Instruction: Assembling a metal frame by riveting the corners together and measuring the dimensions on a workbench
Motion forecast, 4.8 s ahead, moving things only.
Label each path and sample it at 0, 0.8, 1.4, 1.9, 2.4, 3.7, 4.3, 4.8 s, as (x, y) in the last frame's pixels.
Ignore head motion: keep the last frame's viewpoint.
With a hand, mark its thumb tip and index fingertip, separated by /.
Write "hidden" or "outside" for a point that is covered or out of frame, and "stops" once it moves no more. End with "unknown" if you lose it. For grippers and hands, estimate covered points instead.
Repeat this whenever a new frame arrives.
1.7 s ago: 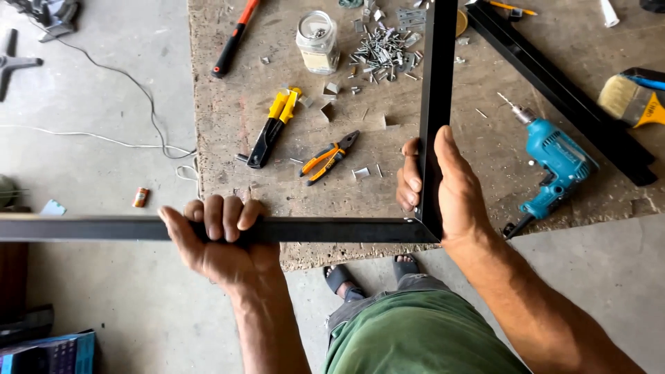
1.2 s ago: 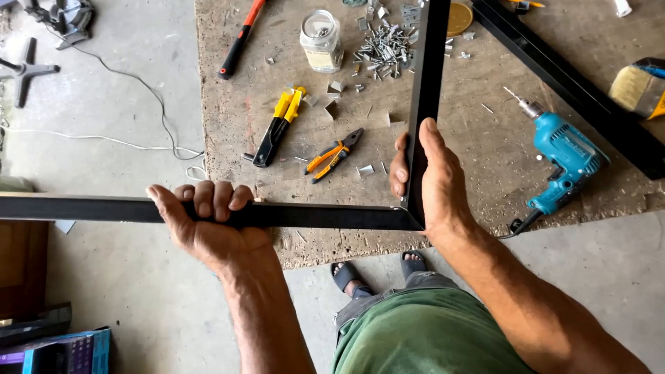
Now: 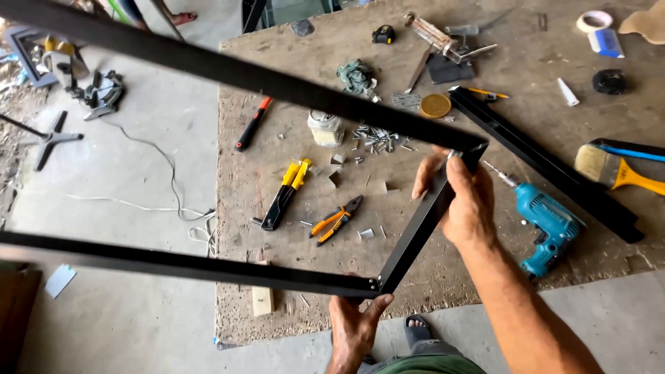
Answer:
black rectangular metal frame: (239, 171) (256, 205) (287, 240) (271, 263) (283, 261) (301, 242) (317, 220) (301, 240)
left hand: (394, 294)/(372, 287) (403, 312)/(380, 299) (399, 256)/(385, 197) (406, 275)/(390, 238) (406, 268)/(383, 241) (433, 234)/(390, 216) (363, 195)/(344, 167) (387, 185)/(346, 162)
right hand: (449, 164)/(426, 168) (430, 188)/(424, 200) (395, 246)/(393, 220) (407, 265)/(390, 235) (407, 269)/(386, 238) (407, 226)/(401, 224) (437, 177)/(418, 201) (465, 155)/(438, 179)

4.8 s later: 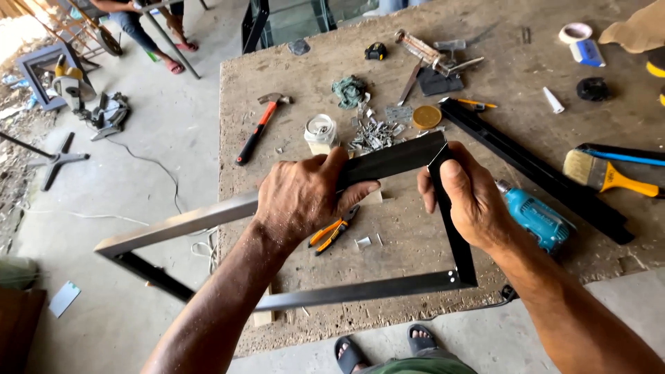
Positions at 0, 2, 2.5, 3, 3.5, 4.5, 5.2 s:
black rectangular metal frame: (296, 244) (409, 297) (393, 294) (388, 274) (389, 274) (392, 273) (347, 280)
left hand: (374, 190)/(337, 170) (290, 360)/(275, 356) (287, 334)/(272, 331) (288, 317)/(277, 324) (282, 320)/(272, 327) (285, 330)/(273, 327) (269, 326)/(263, 329)
right hand: (445, 160)/(423, 184) (500, 263)/(513, 256) (490, 247)/(501, 243) (479, 224)/(491, 217) (485, 241)/(496, 232) (371, 248)/(369, 230) (280, 259)/(270, 247)

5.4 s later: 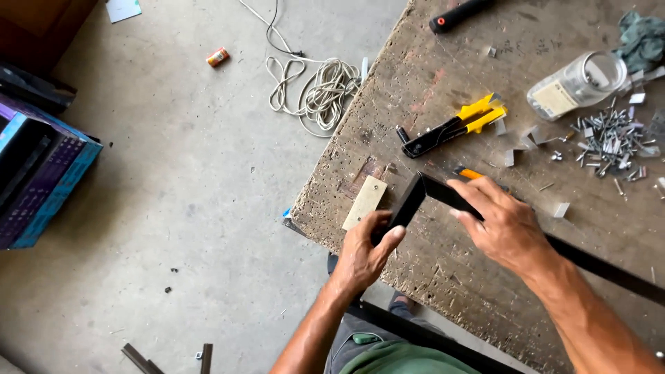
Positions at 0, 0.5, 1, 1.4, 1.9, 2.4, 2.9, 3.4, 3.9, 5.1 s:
black rectangular metal frame: (509, 296) (538, 312) (545, 323) (530, 322) (506, 303) (491, 306) (505, 286) (512, 286) (512, 286) (502, 279)
yellow-handled rivet gun: (453, 127) (453, 127) (453, 127) (453, 127) (453, 127) (453, 127) (453, 127) (451, 124) (460, 104) (465, 103)
orange-handled pliers: (473, 176) (473, 176) (473, 176) (473, 176) (473, 176) (473, 176) (473, 176) (486, 181) (484, 182) (493, 139)
left hand: (400, 229)/(394, 215) (473, 234)/(470, 214) (501, 264)/(484, 232) (486, 218)/(446, 254) (419, 169)/(413, 199) (407, 171)/(380, 172) (397, 164)/(408, 153) (425, 149)/(419, 123) (425, 116)/(420, 89) (413, 190)/(410, 173)
right hand: (454, 211)/(452, 181) (506, 252)/(496, 202) (517, 277)/(509, 228) (493, 259)/(492, 215) (578, 290)/(595, 261) (566, 277)/(566, 257) (569, 254)/(568, 240) (515, 212)/(522, 187) (501, 197)/(505, 182) (621, 261)/(649, 254)

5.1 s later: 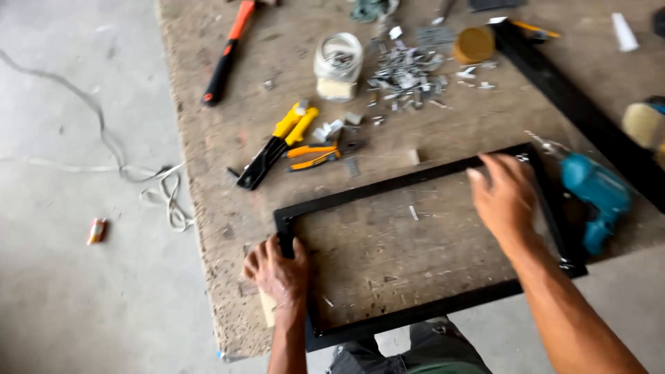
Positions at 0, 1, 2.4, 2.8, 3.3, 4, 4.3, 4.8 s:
black rectangular metal frame: (421, 247) (422, 234) (423, 232) (438, 229) (437, 223) (422, 222) (432, 220) (427, 219)
teal electric drill: (596, 193) (596, 193) (596, 193) (596, 193) (596, 193) (596, 193) (586, 185) (600, 182)
left hand: (295, 246)/(278, 237) (404, 306)/(373, 299) (295, 278)/(282, 259) (296, 251)/(273, 238) (295, 252)/(276, 243) (444, 289)/(425, 261) (459, 292)/(455, 276) (447, 297)/(445, 278)
right hand: (472, 171)/(481, 154) (580, 228)/(587, 220) (529, 199)/(539, 181) (531, 190)/(545, 170) (528, 180)/(540, 162) (551, 211)/(552, 196) (573, 204)/(605, 153) (606, 190)/(630, 152)

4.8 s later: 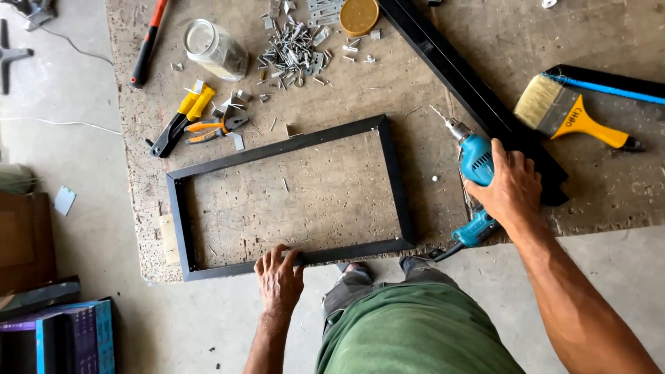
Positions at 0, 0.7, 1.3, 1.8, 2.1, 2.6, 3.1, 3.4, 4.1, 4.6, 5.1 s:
black rectangular metal frame: (289, 197) (295, 207) (288, 200) (275, 206) (288, 201) (284, 205) (283, 204) (285, 204) (297, 206) (276, 218) (221, 163)
left hand: (301, 267)/(298, 251) (259, 290)/(266, 290) (238, 268)/(255, 277) (193, 272)/(205, 288) (218, 269)/(231, 280) (335, 255)/(345, 288) (415, 267)/(405, 307) (359, 258)/(372, 287) (269, 183)/(255, 174) (276, 162)/(259, 157) (25, 133)/(61, 163)
right hand: (466, 181)/(496, 140) (434, 229)/(444, 209) (424, 213)/(439, 201) (411, 225)/(426, 209) (396, 226)/(420, 215) (393, 227)/(423, 230) (395, 228)/(418, 224) (396, 222)/(416, 218) (412, 218)/(423, 216) (412, 222)/(420, 204) (340, 219)/(355, 186)

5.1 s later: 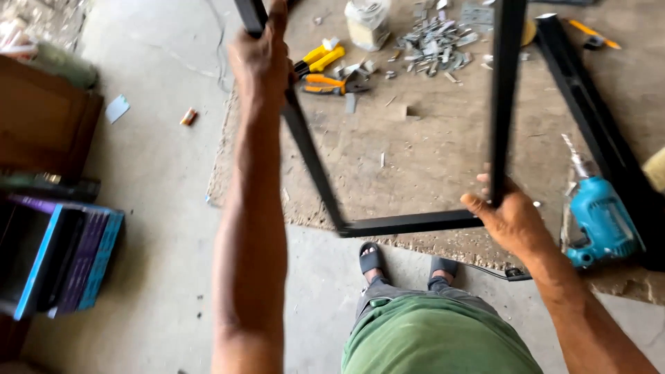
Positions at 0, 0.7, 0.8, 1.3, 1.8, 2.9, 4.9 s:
black rectangular metal frame: (390, 104) (410, 196) (405, 196) (392, 190) (388, 181) (377, 176) (382, 181)
long black metal bar: (597, 125) (597, 125) (597, 125) (597, 125) (597, 125) (597, 125) (618, 91)
left hand: (280, 1)/(280, 42) (353, 233)/(356, 247) (350, 230)/(355, 246) (336, 227)/(347, 239) (339, 225)/(349, 242) (342, 228)/(350, 241) (346, 98)/(342, 88)
right hand: (469, 198)/(483, 176) (500, 172)/(512, 145) (490, 167)/(502, 142) (504, 160)/(519, 147) (501, 201)/(516, 193) (504, 225)/(513, 225) (653, 239)/(657, 241)

